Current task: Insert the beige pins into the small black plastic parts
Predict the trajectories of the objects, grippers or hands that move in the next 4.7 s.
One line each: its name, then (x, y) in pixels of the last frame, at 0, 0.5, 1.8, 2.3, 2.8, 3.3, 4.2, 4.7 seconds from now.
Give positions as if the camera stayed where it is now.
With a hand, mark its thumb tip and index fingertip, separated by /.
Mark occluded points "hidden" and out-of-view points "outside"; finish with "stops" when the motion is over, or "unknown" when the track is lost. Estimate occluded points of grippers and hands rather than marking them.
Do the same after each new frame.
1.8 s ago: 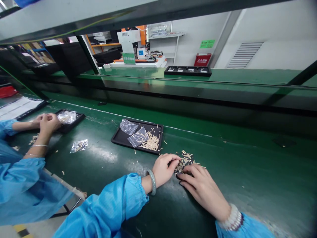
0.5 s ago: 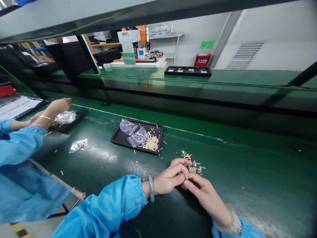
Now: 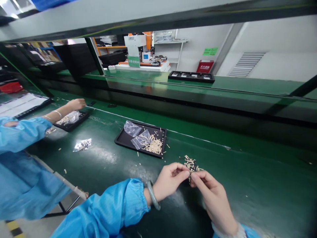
tiny beige and black pin component: (190, 175) (169, 156) hidden (153, 143) stops
left hand: (191, 172)/(190, 172) (167, 156)/(168, 159) (149, 139)/(148, 143) (152, 143)/(153, 146) (151, 144)/(153, 146) (152, 145)/(155, 147) (150, 141)/(150, 145) (150, 141)/(152, 146)
right hand: (192, 174)/(191, 180) (171, 160)/(170, 158) (163, 142)/(158, 141) (155, 146)/(153, 145) (155, 146)/(153, 146) (156, 146)/(154, 147) (159, 142)/(157, 141) (152, 143)/(152, 145)

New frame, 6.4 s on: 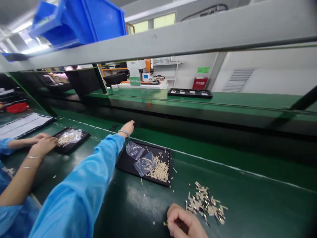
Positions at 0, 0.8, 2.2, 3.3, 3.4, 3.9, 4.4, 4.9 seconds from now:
black plastic plate with cutouts: hidden (180, 209) (158, 226) (160, 225) (161, 225) (163, 229) (164, 223) (164, 225)
tiny beige and black pin component: (165, 224) outside (174, 224) (174, 223) (174, 224) (174, 226) (174, 222) (174, 227)
left hand: (137, 125)/(136, 123) (168, 183)/(167, 181) (172, 197)/(167, 191) (171, 194)/(170, 193) (171, 194)/(170, 193) (173, 195)/(172, 195) (168, 190)/(170, 190) (169, 190)/(172, 192)
right hand: (166, 222)/(171, 233) outside (175, 223)/(179, 236) (177, 223)/(180, 235) (177, 223)/(180, 236) (177, 225)/outside stops

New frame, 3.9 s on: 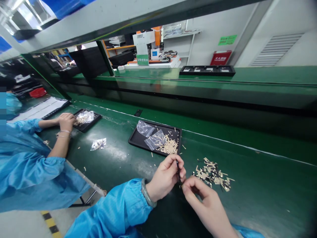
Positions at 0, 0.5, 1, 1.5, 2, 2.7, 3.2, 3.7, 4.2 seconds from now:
black plastic plate with cutouts: (178, 173) (178, 171) (178, 174) (188, 168) (194, 173) (190, 171) (187, 170) (187, 170) (184, 169)
tiny beige and black pin component: (181, 186) (181, 183) (181, 187) (193, 182) (192, 180) (190, 183) stops
left hand: (182, 163)/(181, 163) (177, 159)/(179, 160) (178, 160)/(180, 162) (192, 181)/(190, 178) (193, 181)/(191, 183) (192, 182)/(187, 184) (191, 180)/(185, 183) (188, 177)/(181, 164) (186, 175)/(183, 160)
right hand: (184, 186)/(187, 195) (184, 184)/(187, 194) (185, 185)/(186, 195) (195, 181)/(195, 188) (195, 181)/(197, 191) (194, 183)/(195, 191) (190, 180)/(191, 188) (193, 182)/(194, 192) (194, 182)/(195, 191)

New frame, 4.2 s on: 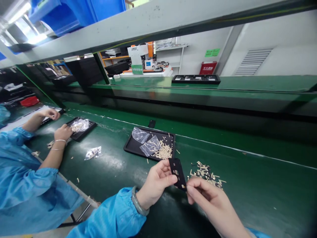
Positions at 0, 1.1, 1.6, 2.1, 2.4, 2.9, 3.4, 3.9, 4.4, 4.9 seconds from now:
black plastic plate with cutouts: (177, 174) (176, 174) (175, 172) (177, 172) (181, 177) (179, 182) (179, 187) (182, 191) (180, 183) (178, 185)
left hand: (180, 179)/(176, 165) (178, 177)/(174, 169) (176, 175)/(172, 169) (179, 177)/(179, 167) (179, 177)/(179, 164) (180, 181)/(183, 184) (180, 186)/(182, 190) (177, 187)/(183, 192) (177, 180)/(182, 184) (178, 184)/(181, 187)
right hand: (187, 185)/(189, 195) (192, 187)/(189, 192) (192, 203)/(180, 192) (193, 186)/(183, 178) (191, 183)/(188, 184) (185, 184)/(188, 192) (184, 191)/(192, 199) (184, 195)/(192, 201) (186, 188)/(184, 187) (193, 194)/(183, 189)

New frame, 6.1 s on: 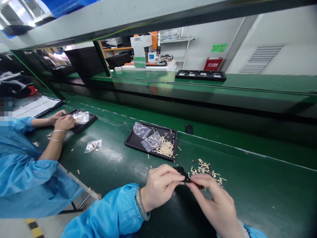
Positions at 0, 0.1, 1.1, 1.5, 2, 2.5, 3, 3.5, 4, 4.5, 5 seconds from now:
black plastic plate with cutouts: (181, 175) (180, 173) (180, 169) (214, 143) (280, 136) (280, 136) (280, 136) (286, 137) (300, 147) stops
left hand: (179, 180)/(185, 179) (178, 179)/(184, 179) (179, 184)/(184, 181) (180, 179)/(189, 175) (182, 180)/(188, 179) (188, 173)/(190, 174) (194, 178)/(195, 178) (190, 176)/(194, 178) (191, 174)/(194, 178) (189, 174)/(193, 175) (184, 176)/(186, 174)
right hand: (192, 185)/(191, 183) (191, 183)/(191, 179) (190, 176)/(185, 183) (217, 145)/(214, 148) (229, 150)/(227, 152) (214, 175)/(211, 175) (205, 175)/(201, 173) (276, 137)/(280, 135) (307, 145)/outside (218, 173)/(211, 171) (201, 176)/(199, 178)

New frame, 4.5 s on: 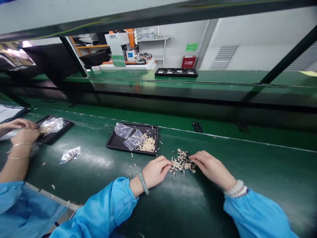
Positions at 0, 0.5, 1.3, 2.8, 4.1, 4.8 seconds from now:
tiny beige and black pin component: hidden hidden (181, 163) (170, 174) (170, 167) (151, 152)
left hand: (170, 165)/(173, 166) (166, 168)/(168, 166) (172, 168)/(175, 164) (172, 177)/(171, 174) (166, 165)/(167, 168) (148, 152)/(151, 154)
right hand: (193, 160)/(188, 159) (180, 165)/(179, 167) (181, 161)/(183, 166) (168, 174)/(168, 181) (174, 173)/(171, 171) (154, 152)/(153, 151)

